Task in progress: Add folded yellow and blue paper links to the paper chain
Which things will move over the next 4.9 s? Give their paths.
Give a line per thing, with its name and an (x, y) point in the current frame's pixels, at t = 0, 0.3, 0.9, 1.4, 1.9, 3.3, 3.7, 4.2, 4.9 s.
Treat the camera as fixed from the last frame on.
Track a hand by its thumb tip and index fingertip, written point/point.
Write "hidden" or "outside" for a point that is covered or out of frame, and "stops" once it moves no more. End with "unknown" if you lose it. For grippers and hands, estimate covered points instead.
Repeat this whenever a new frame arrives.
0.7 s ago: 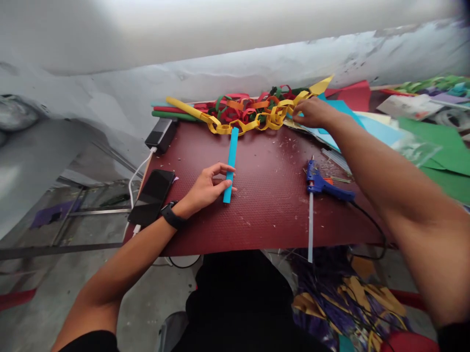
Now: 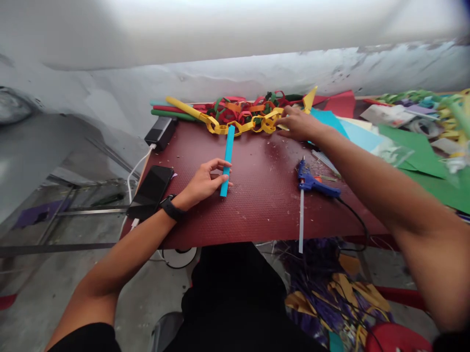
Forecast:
folded blue paper strip: (228, 160) (225, 160) (215, 148) (215, 137) (207, 135) (237, 151) (237, 156) (238, 159) (238, 163)
yellow paper chain with rolled handle: (235, 127) (232, 127) (224, 153) (223, 158) (221, 155) (220, 151) stops
left hand: (229, 177)/(230, 168) (227, 174)/(228, 167) (223, 162)/(219, 159) (223, 166)/(218, 153) (212, 156)/(212, 150) (237, 176)/(232, 169) (238, 177)/(232, 169) (242, 183)/(237, 171) (240, 171)/(225, 172)
right hand: (277, 133)/(274, 129) (264, 133)/(265, 134) (234, 149)/(237, 138) (232, 164)/(224, 142) (238, 149)/(240, 140) (235, 157)/(243, 159) (229, 165)/(239, 160) (231, 160)/(241, 152) (227, 172)/(233, 171)

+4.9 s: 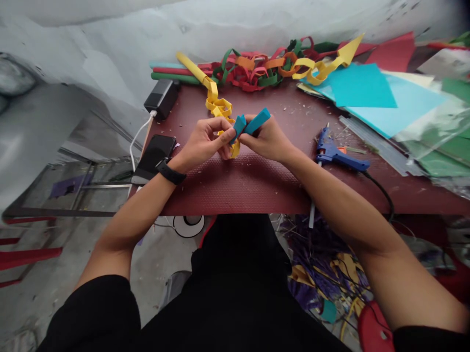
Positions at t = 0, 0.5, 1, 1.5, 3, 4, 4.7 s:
folded blue paper strip: (245, 125) (246, 136) (244, 142) (250, 162) (244, 155) (242, 159) (239, 161)
left hand: (245, 131)/(230, 138) (242, 147)/(234, 142) (230, 154)/(233, 151) (235, 164)/(238, 166) (236, 159)/(237, 160) (238, 161)/(237, 163) (237, 162)/(235, 168)
right hand: (231, 139)/(239, 138) (246, 164)/(239, 136) (252, 169)/(243, 155) (249, 169)/(245, 171) (246, 158)/(244, 159) (242, 167)/(242, 165) (238, 166)/(239, 168)

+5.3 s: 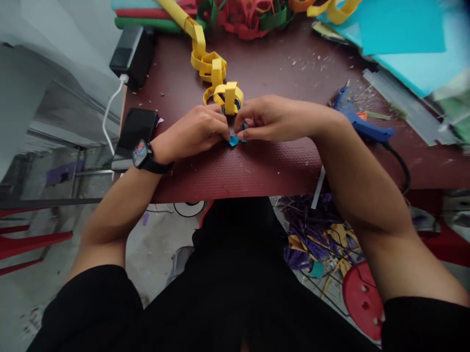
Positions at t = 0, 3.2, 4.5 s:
folded blue paper strip: (235, 136) (238, 107) (236, 108)
blue hot glue gun: (356, 119) (288, 134) (276, 144)
left hand: (233, 138)/(231, 147) (235, 131)/(237, 129) (238, 131)/(237, 133)
right hand: (238, 141)/(237, 139) (266, 150)/(294, 144) (261, 158)/(293, 149)

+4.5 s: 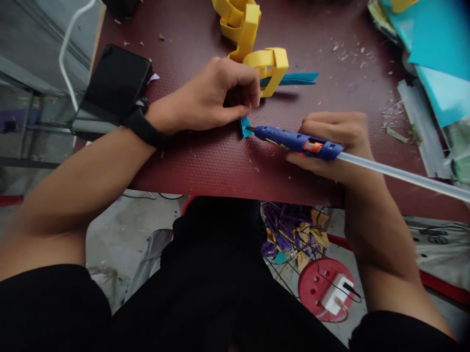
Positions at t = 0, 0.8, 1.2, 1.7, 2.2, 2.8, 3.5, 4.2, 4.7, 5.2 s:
blue hot glue gun: (300, 143) (343, 146) (316, 141) (292, 140) (290, 141) (277, 159) (287, 143) (329, 151) (392, 114) (392, 114)
left hand: (260, 116)/(256, 119) (253, 123)/(252, 127) (250, 120)/(254, 128) (237, 126)/(254, 126) (231, 123)/(254, 127) (236, 122)/(256, 124) (241, 125)/(255, 123) (243, 121)/(255, 122) (241, 115)/(253, 118) (250, 118)/(258, 117)
right hand: (277, 156)/(318, 153) (300, 164)/(330, 159) (284, 154)/(305, 151) (275, 153)/(306, 154) (273, 153)/(305, 155) (261, 168)/(290, 167) (269, 156)/(291, 154) (304, 154)/(316, 152) (381, 119)/(395, 85) (287, 99)/(273, 94)

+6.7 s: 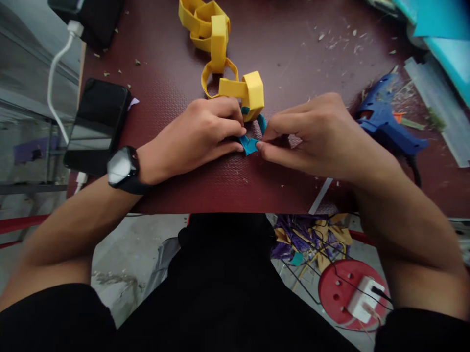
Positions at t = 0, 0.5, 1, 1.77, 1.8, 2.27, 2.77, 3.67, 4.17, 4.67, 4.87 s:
folded blue paper strip: (253, 137) (250, 141) (250, 139) (255, 134) (255, 135) (252, 143) (251, 145) (250, 144) (247, 146) (246, 141) (250, 143)
left hand: (246, 145)/(246, 145) (246, 145)/(241, 147) (245, 143)/(242, 144) (250, 140)/(240, 152) (250, 140)/(239, 152) (248, 139)/(252, 142) (247, 143)/(251, 140) (243, 140)/(248, 139) (237, 142)/(247, 141) (231, 138)/(238, 137) (235, 142)/(243, 141)
right hand: (259, 142)/(277, 155) (255, 144)/(276, 153) (257, 147)/(274, 156) (261, 148)/(268, 155) (261, 148)/(268, 155) (261, 148)/(268, 155) (257, 151)/(267, 153) (251, 149)/(247, 150) unknown

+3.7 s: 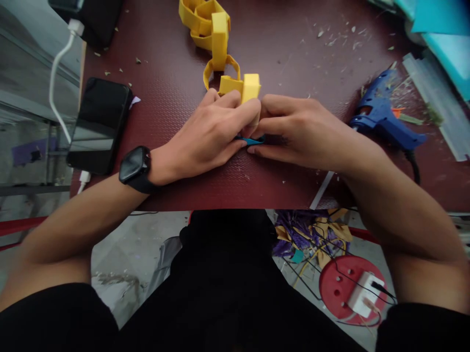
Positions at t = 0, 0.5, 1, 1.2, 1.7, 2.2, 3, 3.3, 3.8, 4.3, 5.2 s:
folded blue paper strip: (252, 141) (248, 143) (247, 138) (251, 140) (254, 134) (249, 133) (259, 114) (257, 116) (258, 118) (257, 122) (248, 138)
left hand: (245, 137)/(250, 135) (238, 139)/(248, 138) (233, 135)/(239, 134) (236, 139)/(244, 137) (251, 116)/(237, 136) (252, 121)/(237, 141) (256, 121)/(239, 141) (249, 128)/(239, 133) (243, 124)/(241, 130) (245, 126)/(246, 131) (242, 150)/(232, 150)

